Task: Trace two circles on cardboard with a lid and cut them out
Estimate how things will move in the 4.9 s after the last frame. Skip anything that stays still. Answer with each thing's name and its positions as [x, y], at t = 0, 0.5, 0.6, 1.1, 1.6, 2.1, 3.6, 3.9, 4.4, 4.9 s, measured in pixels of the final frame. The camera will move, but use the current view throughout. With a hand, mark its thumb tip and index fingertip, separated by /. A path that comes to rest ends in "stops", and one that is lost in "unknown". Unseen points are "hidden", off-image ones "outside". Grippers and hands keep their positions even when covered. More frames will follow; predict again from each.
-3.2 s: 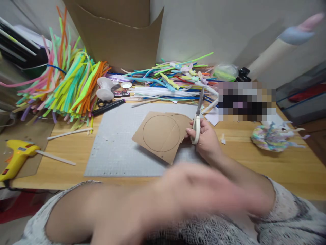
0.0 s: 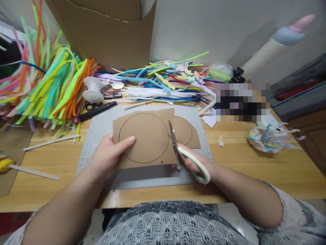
white-handled scissors: [176, 145] [180, 148] [180, 147] [177, 144] [178, 143] [177, 142] [178, 144] [184, 137] [184, 140] [178, 147]
cardboard piece with large traced circle: [144, 137] [146, 140] [147, 139] [145, 138] [146, 140] [145, 139] [146, 154] [155, 152] [146, 141] [147, 148]
left hand: [138, 138]/[137, 132] [139, 140]/[139, 134] [139, 140]/[139, 132] [138, 138]/[138, 131] [140, 139]/[139, 133] [136, 138]/[138, 132] [139, 149]/[143, 145] [132, 132]/[143, 140] [144, 144]/[143, 129] [141, 151]/[143, 135]
right hand: [186, 163]/[177, 162] [185, 164]/[179, 163] [185, 163]/[177, 163] [182, 156]/[178, 161] [183, 153]/[176, 156] [176, 149]/[177, 158] [175, 152]/[175, 155] [174, 151]/[178, 147] [189, 148]/[176, 147] [180, 159]/[179, 161]

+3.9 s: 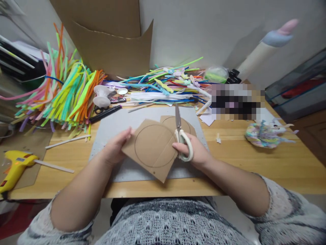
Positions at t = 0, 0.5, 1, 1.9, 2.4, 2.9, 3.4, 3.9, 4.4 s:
white-handled scissors: [180, 133] [180, 135] [175, 141] [171, 147] [170, 153] [173, 144] [173, 142] [174, 142] [176, 140]
cardboard piece with large traced circle: [154, 146] [147, 137] [148, 143] [144, 152] [144, 164] [141, 142] [145, 137] [148, 141] [148, 137]
left hand: [134, 129]/[145, 136] [145, 139]/[144, 127] [143, 145]/[145, 133] [141, 140]/[143, 136] [145, 151]/[151, 147] [110, 119]/[132, 125] [142, 135]/[141, 124] [144, 139]/[145, 130] [135, 133]/[144, 130]
right hand: [171, 145]/[175, 143] [183, 141]/[173, 142] [175, 150]/[176, 154] [169, 155]/[175, 160] [172, 163]/[176, 164] [169, 152]/[175, 158] [173, 149]/[171, 154] [174, 148]/[173, 153] [171, 144]/[176, 153]

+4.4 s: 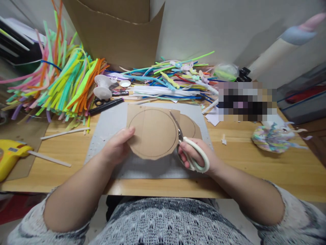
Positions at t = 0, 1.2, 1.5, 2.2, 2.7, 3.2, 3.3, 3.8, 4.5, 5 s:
white-handled scissors: [182, 139] [181, 140] [181, 139] [180, 142] [179, 142] [177, 141] [178, 140] [179, 142] [180, 144] [178, 148]
cardboard piece with large traced circle: [152, 133] [152, 133] [152, 133] [150, 140] [148, 141] [148, 137] [150, 140] [151, 144] [146, 146] [149, 154]
left hand: [138, 129]/[148, 126] [152, 138]/[153, 127] [151, 138]/[151, 125] [147, 143]/[149, 130] [143, 144]/[147, 128] [142, 128]/[142, 129] [144, 132]/[143, 133] [145, 134]/[144, 136] [142, 135]/[141, 136] [147, 141]/[145, 145]
right hand: [177, 143]/[180, 152] [183, 144]/[176, 150] [179, 143]/[178, 153] [185, 150]/[176, 155] [180, 150]/[180, 160] [179, 148]/[173, 154] [180, 148]/[174, 154] [178, 150]/[179, 159] [188, 144]/[176, 163] [183, 157]/[176, 163]

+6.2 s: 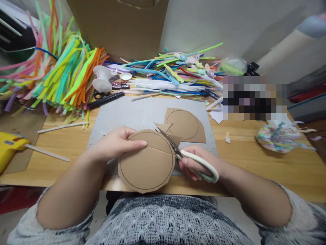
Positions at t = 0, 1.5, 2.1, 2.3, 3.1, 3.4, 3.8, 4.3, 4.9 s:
white-handled scissors: [178, 152] [230, 115] [205, 120] [198, 126] [186, 136] [188, 139] [188, 139] [183, 142] [183, 145]
cardboard piece with large traced circle: [147, 161] [202, 108] [176, 130] [170, 137] [154, 126] [156, 128] [156, 128] [152, 131] [153, 140]
curved cardboard scrap: hidden [162, 107] [159, 100] stops
pointed cardboard scrap: [172, 138] [159, 128] [141, 126] [134, 125] hidden hidden hidden hidden hidden
left hand: [148, 145]/[149, 148] [157, 136]/[151, 133] [152, 115]/[156, 115] [168, 135]/[165, 128] [150, 126]/[145, 112] [150, 128]/[145, 114] [150, 128]/[145, 113] [142, 119]/[145, 116] [149, 127]/[148, 124]
right hand: [178, 163]/[183, 170] [210, 116]/[210, 114] [190, 131]/[186, 122] [184, 138]/[182, 130] [189, 157]/[179, 153] [187, 149]/[183, 154] [185, 148]/[183, 155] [180, 154]/[184, 159] [183, 156]/[182, 160]

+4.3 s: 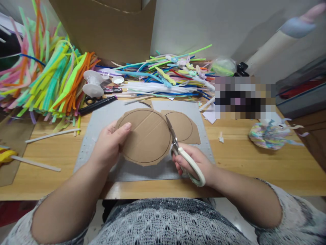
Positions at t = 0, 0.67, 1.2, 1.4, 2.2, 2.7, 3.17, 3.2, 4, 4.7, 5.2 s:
cardboard piece with large traced circle: [144, 136] [145, 145] [145, 146] [145, 146] [145, 134] [147, 138] [148, 139] [148, 139] [148, 140] [147, 141] [148, 143]
left hand: [133, 125]/[136, 120] [140, 133]/[140, 129] [140, 132]/[140, 129] [139, 132]/[140, 129] [138, 132]/[137, 126] [142, 133]/[141, 129] [142, 134]/[142, 129] [142, 134]/[142, 129] [141, 135]/[140, 129] [142, 136]/[141, 130] [143, 137]/[143, 131]
right hand: [172, 158]/[177, 162] [175, 160]/[175, 164] [173, 160]/[176, 165] [173, 161]/[178, 167] [179, 154]/[171, 158] [177, 154]/[172, 158] [180, 155]/[174, 160] stops

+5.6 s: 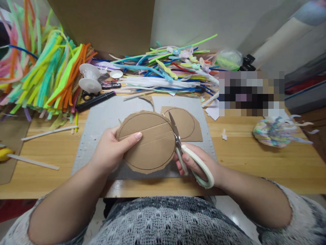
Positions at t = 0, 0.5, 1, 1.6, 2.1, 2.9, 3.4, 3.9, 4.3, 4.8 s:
cardboard piece with large traced circle: [147, 142] [147, 140] [147, 138] [147, 139] [146, 140] [144, 135] [145, 139] [146, 141] [146, 141] [146, 134]
left hand: [142, 135]/[142, 128] [139, 130]/[141, 126] [141, 131]/[142, 127] [142, 132]/[142, 127] [140, 131]/[141, 128] [137, 122]/[138, 120] [139, 127]/[140, 124] [141, 128]/[142, 125] [140, 128]/[141, 124] [135, 122]/[141, 120]
right hand: [180, 156]/[179, 162] [178, 157]/[181, 162] [184, 154]/[176, 159] [180, 155]/[178, 162] [175, 157]/[181, 163] [171, 155]/[176, 160] [182, 156]/[174, 161] [179, 157]/[177, 162] [177, 157]/[178, 166] [170, 154]/[177, 159]

